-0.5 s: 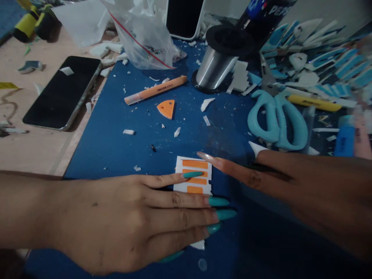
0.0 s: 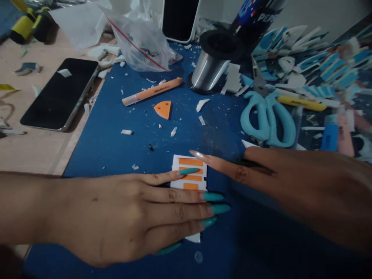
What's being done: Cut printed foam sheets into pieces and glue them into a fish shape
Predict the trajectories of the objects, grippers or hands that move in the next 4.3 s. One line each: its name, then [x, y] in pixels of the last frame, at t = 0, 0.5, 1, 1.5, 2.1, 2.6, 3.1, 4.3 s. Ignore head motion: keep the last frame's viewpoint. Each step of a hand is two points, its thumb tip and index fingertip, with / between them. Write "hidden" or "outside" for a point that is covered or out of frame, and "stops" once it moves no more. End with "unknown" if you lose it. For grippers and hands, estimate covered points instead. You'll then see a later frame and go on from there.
white foam sheet with orange printed shapes: [188, 188] [188, 188] [188, 188] [188, 188] [188, 188] [181, 196] [178, 199] [178, 198]
green-handled craft knife: hidden [224, 167] [207, 172] [209, 166] [212, 158] [212, 159] [212, 161] hidden
left hand: [166, 244]/[205, 227] [173, 274]/[207, 244] outside/[213, 246] [123, 214]/[217, 158] unknown
right hand: [272, 174]/[214, 160] [275, 167]/[223, 156] [228, 165]/[226, 173] [242, 163]/[227, 162] [213, 155]/[240, 160] [217, 161]/[247, 173] [232, 154]/[251, 176] unknown

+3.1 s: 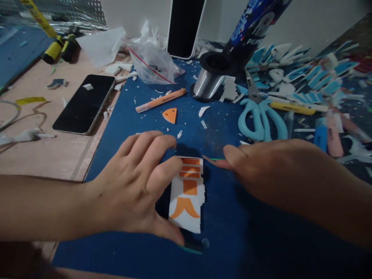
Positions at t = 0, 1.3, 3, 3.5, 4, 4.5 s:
left hand: [190, 241]/[178, 163] [182, 230]/[192, 139] [187, 241]/[192, 144] [185, 239]/[190, 144] [189, 236]/[192, 143] [186, 239]/[194, 143]

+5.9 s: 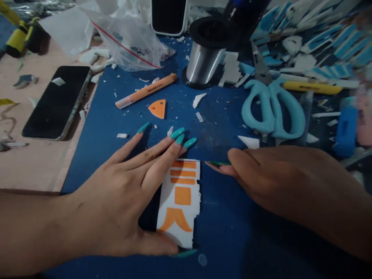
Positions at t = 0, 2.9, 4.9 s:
white foam sheet with orange printed shapes: [179, 200] [178, 203] [169, 205]
green-handled craft knife: [217, 164] [245, 165] hidden
triangular white foam scrap: [249, 142] [246, 153] [250, 156]
left hand: [176, 258]/[189, 145] [177, 255]/[187, 140] [177, 268]/[177, 136]
right hand: [225, 167]/[253, 180] [248, 179]/[282, 184] unknown

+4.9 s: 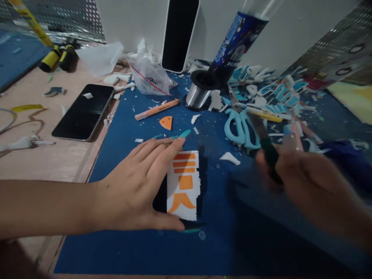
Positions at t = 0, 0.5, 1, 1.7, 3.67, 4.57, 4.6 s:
white foam sheet with orange printed shapes: [183, 184] [184, 183] [186, 186] [189, 201] [177, 175] stops
green-handled craft knife: hidden [228, 130] [235, 135] [226, 139] hidden hidden hidden
left hand: [187, 234]/[191, 139] [185, 202]/[182, 148] [175, 153]/[153, 174] [180, 159]/[159, 174] [170, 252]/[202, 193] [159, 237]/[194, 193] [158, 237]/[194, 194]

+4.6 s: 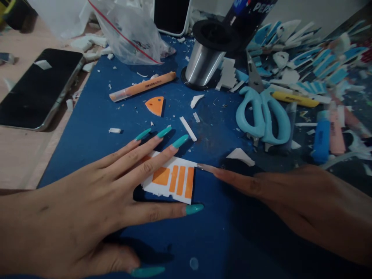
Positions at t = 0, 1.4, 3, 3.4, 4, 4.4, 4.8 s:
white foam sheet with orange printed shapes: [163, 177] [162, 175] [156, 165] stops
green-handled craft knife: hidden hidden [221, 162] [212, 171] [202, 182] stops
left hand: [135, 258]/[186, 207] [142, 254]/[193, 205] [149, 241]/[189, 193] [149, 235]/[188, 191] [127, 228]/[182, 196] stops
right hand: [263, 180]/[218, 168] [259, 186]/[212, 168] [264, 183]/[223, 151] [256, 190]/[209, 176] [255, 193]/[208, 178] [259, 190]/[211, 181] [264, 190]/[211, 182]

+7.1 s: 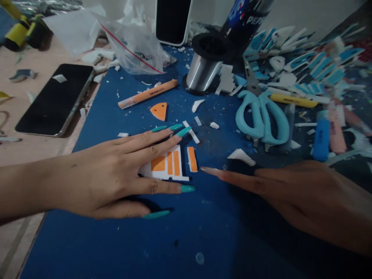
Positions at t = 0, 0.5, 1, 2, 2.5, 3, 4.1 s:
left hand: [144, 211]/[187, 187] [157, 210]/[187, 192] [167, 217]/[203, 182] [162, 220]/[192, 197] [161, 219]/[189, 198] [159, 215]/[188, 198] [157, 210]/[188, 196]
right hand: [260, 180]/[218, 167] [261, 174]/[216, 167] [256, 173]/[220, 163] [256, 182]/[215, 176] [258, 182]/[216, 177] unknown

